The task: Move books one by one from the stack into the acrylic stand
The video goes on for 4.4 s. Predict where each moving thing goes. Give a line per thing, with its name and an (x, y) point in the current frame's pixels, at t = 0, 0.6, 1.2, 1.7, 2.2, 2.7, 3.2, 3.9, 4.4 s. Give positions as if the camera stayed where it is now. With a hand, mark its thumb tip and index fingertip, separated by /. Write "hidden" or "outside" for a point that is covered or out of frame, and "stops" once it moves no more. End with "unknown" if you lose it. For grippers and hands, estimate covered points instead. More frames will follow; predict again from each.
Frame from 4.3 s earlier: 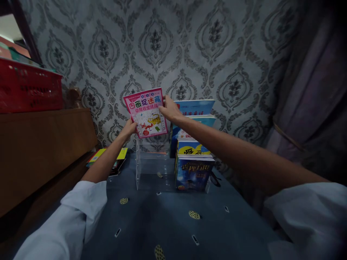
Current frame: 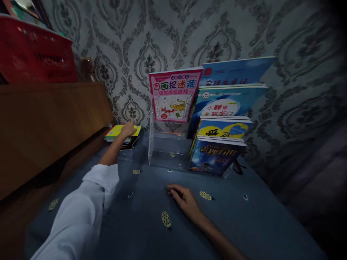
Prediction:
yellow workbook: (123, 131) (123, 132) (126, 177) (130, 185) (160, 207) (185, 205) (182, 203) (180, 204) (183, 204)
left hand: (135, 127)/(135, 123) (132, 137)/(133, 134) (122, 204)/(130, 190) (112, 179)/(110, 171) (140, 202)/(134, 195) (162, 205)/(156, 198) (162, 192)/(157, 178) (159, 186)/(159, 177) (156, 185)/(160, 177)
right hand: (169, 188)/(164, 188) (170, 189)/(165, 189) (169, 191)/(164, 189) (170, 192)/(163, 190) (184, 197)/(177, 193) (182, 206)/(177, 193) (182, 206)/(177, 193) (167, 199)/(162, 189) (162, 193)/(160, 179)

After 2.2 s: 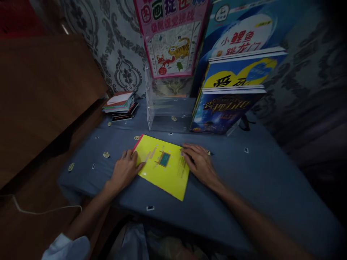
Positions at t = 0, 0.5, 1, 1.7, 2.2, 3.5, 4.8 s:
yellow workbook: (162, 163) (186, 160) stops
left hand: (144, 162)/(138, 157) (165, 162)/(159, 158) (165, 152)/(160, 142) (161, 148)/(162, 141) (159, 147)/(163, 141) (178, 151)/(181, 142) (216, 168)/(221, 163)
right hand: (185, 154)/(179, 152) (183, 162)/(180, 152) (183, 161)/(180, 152) (169, 157)/(165, 150) (165, 153)/(163, 142) (217, 143)/(208, 135) (216, 144)/(207, 138)

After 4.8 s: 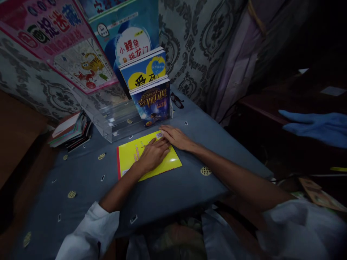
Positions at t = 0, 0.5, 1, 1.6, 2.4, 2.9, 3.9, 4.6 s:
yellow workbook: (147, 156) (147, 156) (147, 156) (147, 156) (147, 156) (147, 156) (145, 157) (161, 202)
left hand: (169, 150)/(173, 144) (175, 177)/(181, 167) (125, 153)/(129, 147) (115, 153)/(117, 141) (117, 154)/(121, 145) (119, 173)/(123, 159) (129, 194)/(131, 177) (132, 236)/(139, 215)
right hand: (162, 132)/(156, 129) (161, 138)/(157, 133) (161, 140)/(156, 134) (124, 156)/(122, 152) (124, 203)/(116, 196) (124, 202)/(116, 195) (175, 176)/(164, 162) (208, 233)/(189, 226)

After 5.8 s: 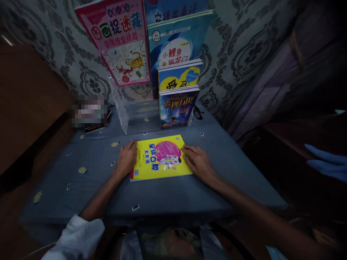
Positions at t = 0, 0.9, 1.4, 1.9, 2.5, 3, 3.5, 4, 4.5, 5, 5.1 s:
yellow workbook: (159, 157) (161, 157) (161, 157) (161, 157) (161, 157) (161, 157) (161, 157) (161, 157) (161, 157) (167, 165) (167, 167)
left hand: (137, 148)/(139, 143) (176, 148)/(178, 140) (180, 147)/(185, 140) (183, 161)/(195, 157) (185, 184)/(193, 175) (156, 195)/(158, 178) (139, 198)/(140, 183) (139, 195)/(140, 182) (130, 171)/(136, 168) (155, 145)/(153, 145) (157, 145)/(152, 151)
right hand: (184, 156)/(178, 150) (184, 156)/(177, 151) (188, 152)/(181, 142) (193, 145)/(187, 139) (185, 156)/(178, 151) (183, 157)/(178, 151) (148, 188)/(136, 181) (134, 159)/(128, 155) (130, 164)/(127, 155) (134, 208)/(128, 189) (143, 217)/(134, 199)

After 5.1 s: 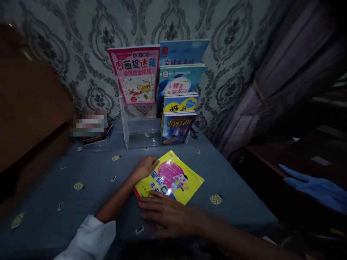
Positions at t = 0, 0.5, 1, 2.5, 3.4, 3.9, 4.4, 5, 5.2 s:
yellow workbook: (169, 183) (163, 180) (157, 172) (148, 143) (114, 42) (117, 52) (125, 61) (136, 75) (136, 75)
left hand: (159, 161)/(155, 167) (148, 162)/(144, 170) (139, 160)/(135, 169) (133, 155)/(134, 149) (115, 62)/(112, 55) (119, 67)/(117, 60) (124, 75)/(123, 69) (124, 73)/(125, 71) (123, 72)/(122, 68)
right hand: (150, 240)/(138, 219) (178, 226)/(169, 187) (171, 195)/(172, 169) (165, 156)/(158, 146) unknown

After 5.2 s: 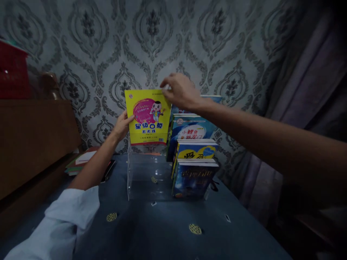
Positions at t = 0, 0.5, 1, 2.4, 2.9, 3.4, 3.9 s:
left hand: (137, 116)/(135, 111) (137, 113)/(139, 114) (136, 113)/(137, 114) (138, 114)/(139, 115) (136, 113)/(139, 116) (137, 115)/(138, 116) (124, 115)/(127, 119)
right hand: (161, 89)/(160, 88) (168, 94)/(165, 95) (170, 105)/(163, 98) (167, 99)/(169, 103) (167, 99)/(169, 102) (168, 96)/(168, 100) unknown

